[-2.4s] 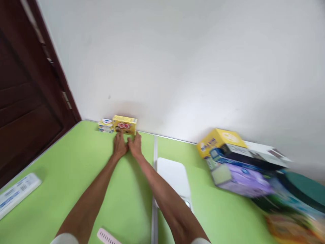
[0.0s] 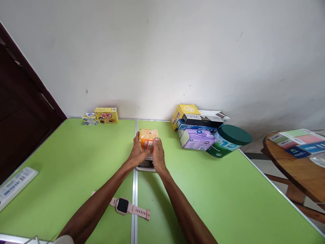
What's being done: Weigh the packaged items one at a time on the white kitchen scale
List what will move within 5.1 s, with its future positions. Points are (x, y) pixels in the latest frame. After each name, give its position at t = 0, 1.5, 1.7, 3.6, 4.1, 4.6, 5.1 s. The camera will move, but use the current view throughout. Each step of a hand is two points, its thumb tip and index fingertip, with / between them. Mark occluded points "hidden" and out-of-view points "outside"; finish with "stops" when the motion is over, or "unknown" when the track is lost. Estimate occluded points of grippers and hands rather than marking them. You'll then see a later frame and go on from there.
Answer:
orange wrapped packet: (148, 139) (148, 140) (149, 140) (87, 120) stops
purple tissue pack: (197, 139) (197, 139) (197, 139) (197, 139) (197, 139) (196, 138) (172, 133)
left hand: (150, 150)/(140, 130) (136, 141)/(124, 132) (155, 149)/(139, 132) (96, 126)/(78, 122) (173, 145)/(165, 128) (195, 145)/(187, 131) (169, 139)/(163, 124)
right hand: (157, 138)/(149, 136) (173, 149)/(168, 139) (166, 147)/(158, 139) (142, 152)/(140, 144) (224, 152)/(217, 149) (215, 146)/(204, 143) (184, 145)/(179, 141)

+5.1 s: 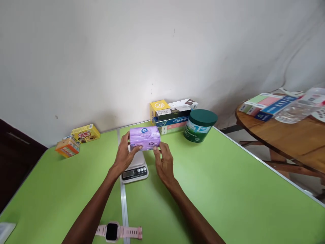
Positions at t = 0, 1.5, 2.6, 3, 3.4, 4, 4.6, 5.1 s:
purple tissue pack: (145, 138) (129, 151) (85, 145) (82, 143) stops
dark green round tub: (200, 125) (200, 125) (200, 125) (200, 125) (200, 125) (197, 126) (177, 138) (150, 137)
left hand: (141, 146)/(134, 131) (110, 157)/(107, 152) (87, 150)/(82, 150) (86, 151)/(77, 151) (82, 152)/(73, 155) (118, 142)/(110, 139) (180, 155)/(162, 136) (157, 155)/(144, 137)
right hand: (156, 147)/(153, 143) (150, 154)/(149, 148) (85, 148)/(90, 143) (83, 149)/(89, 141) (127, 151)/(130, 138) (216, 121)/(200, 126) (195, 140)/(177, 137) (163, 146)/(156, 139)

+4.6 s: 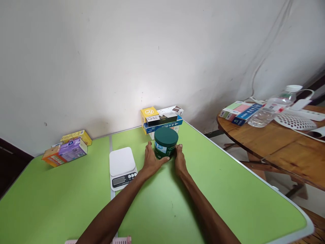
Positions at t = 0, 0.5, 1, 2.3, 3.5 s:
dark green round tub: (166, 143) (139, 143) (115, 150) (119, 152) (58, 172)
left hand: (168, 159)/(152, 141) (146, 159)/(133, 143) (122, 165)/(112, 151) (102, 170)/(99, 163) (69, 174)/(55, 171)
right hand: (180, 144)/(166, 142) (150, 151)/(145, 144) (123, 155)/(120, 150) (141, 153)/(138, 149) unknown

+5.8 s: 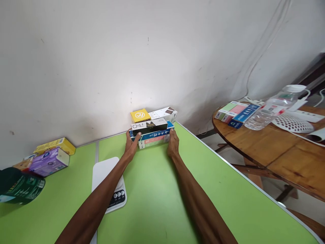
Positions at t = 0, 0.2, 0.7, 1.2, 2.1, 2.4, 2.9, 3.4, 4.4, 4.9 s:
black and white R&O box: (149, 126) (148, 133) (144, 139) (108, 159) (108, 174) (108, 174) (108, 174) (90, 177) (55, 181) (47, 182)
blue toothpaste box: (152, 134) (151, 142) (147, 147) stops
pink and white toothpaste box: (154, 140) (152, 147) (150, 154) stops
light green toothpaste box: (154, 144) (152, 151) (151, 160) stops
left hand: (141, 131)/(134, 128) (137, 138)/(131, 133) (137, 143)/(127, 133) (97, 163)/(90, 151) (66, 186)/(72, 176) (56, 187)/(70, 177) (70, 188)/(77, 175) (64, 193)/(63, 181) (59, 191)/(47, 183) (46, 198)/(34, 192)

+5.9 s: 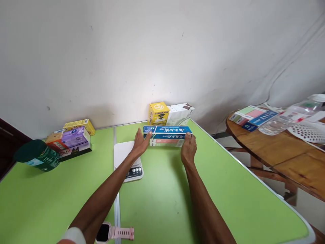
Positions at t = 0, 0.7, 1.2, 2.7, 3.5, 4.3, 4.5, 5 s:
blue toothpaste box: (167, 131) (125, 149) (126, 153) (119, 154) (73, 165) (73, 161) (71, 159) (69, 161)
left hand: (152, 132)/(142, 128) (106, 151)/(107, 148) (90, 158)/(97, 153) (99, 164)/(96, 157) (59, 177)/(51, 175) (60, 171)/(52, 170) (59, 170)/(48, 170) (104, 155)/(90, 146)
right hand: (190, 133)/(185, 133) (146, 152)/(146, 144) (154, 153)/(149, 149) (138, 158)/(139, 150) (84, 164)/(92, 156) (87, 163)/(92, 154) (85, 164)/(90, 153) (173, 145)/(180, 136)

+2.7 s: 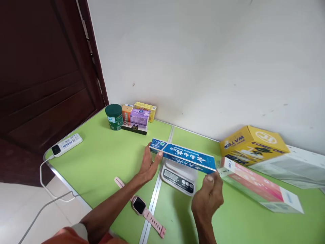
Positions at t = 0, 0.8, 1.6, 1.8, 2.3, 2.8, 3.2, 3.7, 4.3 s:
blue toothpaste box: (183, 155) (130, 134) (131, 131) (131, 129) (134, 131) stops
pink and white toothpaste box: (259, 183) (259, 183) (259, 183) (259, 183) (259, 183) (261, 179) (207, 154) (184, 154) (184, 154)
left hand: (161, 151)/(154, 141) (118, 136)/(114, 131) (121, 132)/(115, 128) (120, 132)/(114, 126) (170, 146)/(158, 129) unknown
right hand: (211, 176)/(208, 167) (142, 140)/(146, 137) (142, 140)/(147, 135) (139, 140)/(146, 134) (286, 203)/(305, 200) (304, 214)/(301, 205) (231, 184)/(235, 173) (217, 180)/(209, 171) (223, 181)/(211, 173)

